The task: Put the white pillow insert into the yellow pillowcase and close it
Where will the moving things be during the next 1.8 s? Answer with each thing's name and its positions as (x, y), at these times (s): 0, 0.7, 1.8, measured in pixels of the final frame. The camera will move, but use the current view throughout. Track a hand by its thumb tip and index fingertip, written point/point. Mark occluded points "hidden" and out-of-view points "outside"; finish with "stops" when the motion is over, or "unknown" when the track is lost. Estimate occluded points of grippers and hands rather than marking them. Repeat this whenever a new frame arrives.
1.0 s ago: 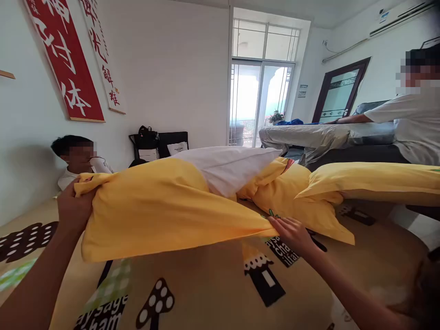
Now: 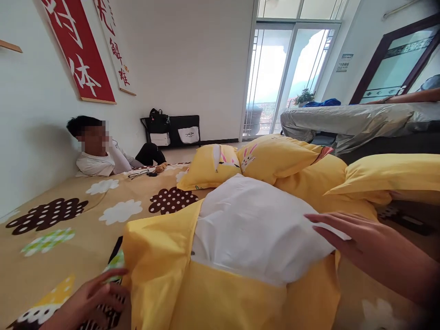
white pillow insert: (251, 231) (271, 234) (285, 245)
yellow pillowcase with "Hi" print: (192, 289) (163, 283) (162, 260)
left hand: (118, 262)/(128, 254) (125, 240)/(111, 251) (186, 193)/(180, 198)
right hand: (302, 230)/(287, 217) (212, 245)/(208, 224) (205, 255)/(205, 270)

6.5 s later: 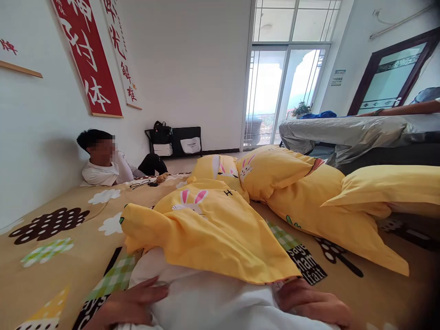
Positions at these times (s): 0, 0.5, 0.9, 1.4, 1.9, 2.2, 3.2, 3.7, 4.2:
white pillow insert: (213, 301) (185, 291) (196, 304) (201, 306) (198, 310) (191, 308) (196, 274) (193, 311) (183, 282)
yellow pillowcase with "Hi" print: (210, 229) (210, 229) (210, 229) (210, 229) (210, 229) (204, 232) (225, 217) (130, 263) (154, 218)
right hand: outside/(284, 322) (214, 282)/(209, 291) (210, 259)/(206, 246) (214, 271)/(211, 261) outside/(228, 282) (207, 308)/(207, 278) (215, 296)/(207, 282) (216, 263)/(210, 253) (204, 275)/(199, 270)

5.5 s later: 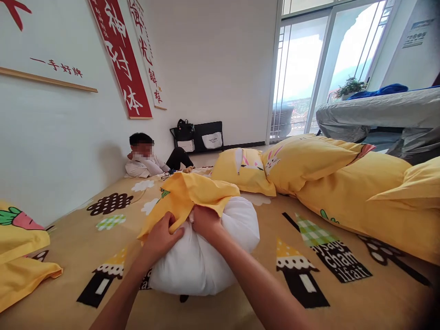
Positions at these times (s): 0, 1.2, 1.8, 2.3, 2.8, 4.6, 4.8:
white pillow insert: hidden (218, 218) (213, 223) (217, 232) hidden (201, 240) (194, 239)
yellow pillowcase with "Hi" print: (186, 197) (183, 186) (180, 190) (180, 197) (192, 209) (180, 194) (178, 192)
left hand: (181, 227)/(176, 225) (154, 230)/(154, 228) (148, 235)/(149, 229) (163, 250)/(164, 254) (166, 264)/(166, 270) (184, 212)/(188, 211) (189, 209)/(188, 214)

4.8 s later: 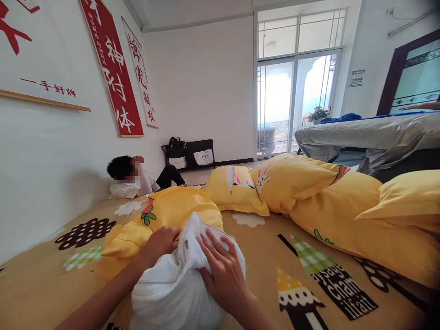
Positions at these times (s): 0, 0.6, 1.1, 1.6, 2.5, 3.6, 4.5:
white pillow insert: (186, 280) (177, 279) (201, 277) (236, 305) (209, 267) (212, 225) (204, 223)
yellow pillowcase with "Hi" print: (168, 218) (165, 216) (162, 234) (247, 205) (233, 195) (240, 199) (234, 198)
left hand: (180, 237)/(178, 244) (169, 238)/(171, 241) (183, 262)/(186, 268) (181, 299)/(188, 309) (174, 232)/(174, 234) (172, 235)/(169, 249) (166, 238)/(160, 247)
right hand: (198, 267)/(192, 242) (180, 241)/(177, 238) (213, 272)/(215, 251) (249, 319)/(256, 280) (195, 228)/(197, 216) (186, 251)/(186, 245) (187, 248)/(179, 253)

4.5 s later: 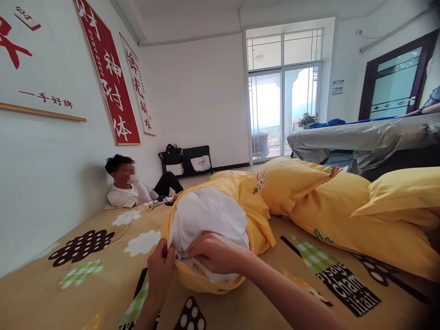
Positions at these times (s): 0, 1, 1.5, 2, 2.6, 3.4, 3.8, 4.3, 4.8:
white pillow insert: (210, 227) (197, 212) (136, 265) (140, 259) (190, 215) (201, 247) (200, 239) (219, 246) (219, 239)
yellow pillowcase with "Hi" print: (237, 202) (219, 242) (183, 270) (182, 281) (218, 263) (237, 292) (225, 292) (254, 325) outside
left hand: (171, 244)/(166, 254) (148, 200)/(144, 209) unknown
right hand: (194, 253)/(187, 259) (234, 201)/(231, 195) (214, 234)/(212, 223) (213, 222)/(218, 223) unknown

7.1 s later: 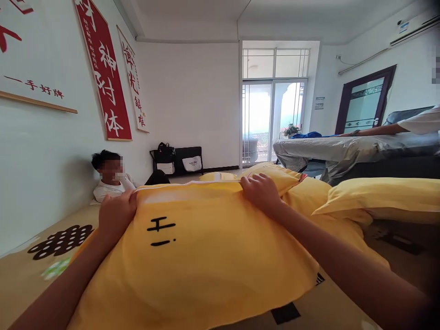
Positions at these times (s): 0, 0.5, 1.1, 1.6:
white pillow insert: (184, 195) (187, 219) (184, 217) (182, 217)
yellow pillowcase with "Hi" print: (199, 252) (204, 252) (191, 247) (203, 256)
left hand: (142, 209)/(140, 211) (161, 208)/(158, 212) (155, 208)/(154, 212) (153, 216)/(151, 220)
right hand: (241, 196)/(241, 199) (238, 193)/(238, 197) (231, 197)/(232, 199) (246, 203)/(246, 206)

